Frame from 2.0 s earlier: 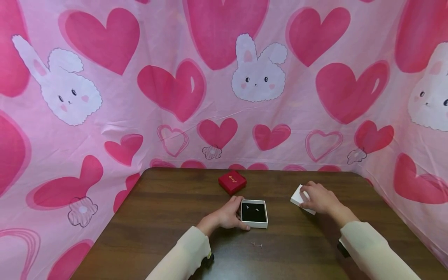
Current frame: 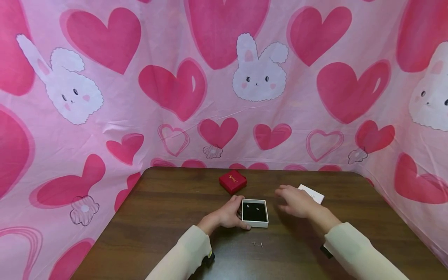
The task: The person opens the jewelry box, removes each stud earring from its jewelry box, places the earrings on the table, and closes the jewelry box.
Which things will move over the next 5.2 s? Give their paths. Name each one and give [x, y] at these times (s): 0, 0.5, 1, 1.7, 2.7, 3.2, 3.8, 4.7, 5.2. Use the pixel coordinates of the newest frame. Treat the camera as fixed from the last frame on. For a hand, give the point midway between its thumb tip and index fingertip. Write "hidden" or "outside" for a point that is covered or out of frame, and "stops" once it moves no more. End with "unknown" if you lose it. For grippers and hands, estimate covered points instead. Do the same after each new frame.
right hand: [279, 203] [268, 206] [264, 211] [259, 211] [257, 214] [258, 213] [258, 213] [257, 211] [259, 209]

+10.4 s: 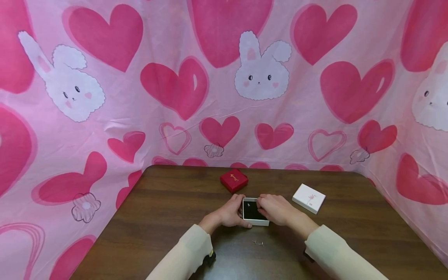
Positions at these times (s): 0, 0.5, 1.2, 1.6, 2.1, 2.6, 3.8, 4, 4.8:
small silver stud earring: hidden hidden [259, 210] [259, 213] [259, 216] [258, 219] [259, 236] [260, 237] [263, 238]
right hand: [260, 214] [261, 216] [261, 216] [261, 217] [261, 223] [260, 225] [262, 242] [262, 243] [263, 237]

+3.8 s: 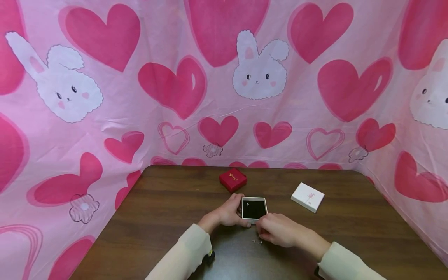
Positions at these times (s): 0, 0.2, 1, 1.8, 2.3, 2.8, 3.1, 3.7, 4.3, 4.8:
right hand: [261, 241] [261, 242] [262, 236] [256, 220] [254, 211] [251, 209] [249, 209] [247, 209] stops

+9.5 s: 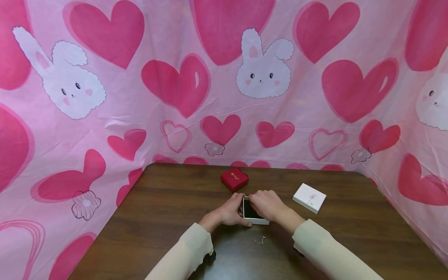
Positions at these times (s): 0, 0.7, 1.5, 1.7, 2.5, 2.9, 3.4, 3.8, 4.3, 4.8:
small silver stud earring: [251, 204] [253, 205] [253, 207] [254, 208] [256, 212] [259, 214] [260, 216] [261, 217] [262, 219] [264, 223]
right hand: [252, 207] [255, 208] [256, 212] [257, 214] [258, 217] [260, 220] [263, 222] [264, 224] [266, 225] [267, 228]

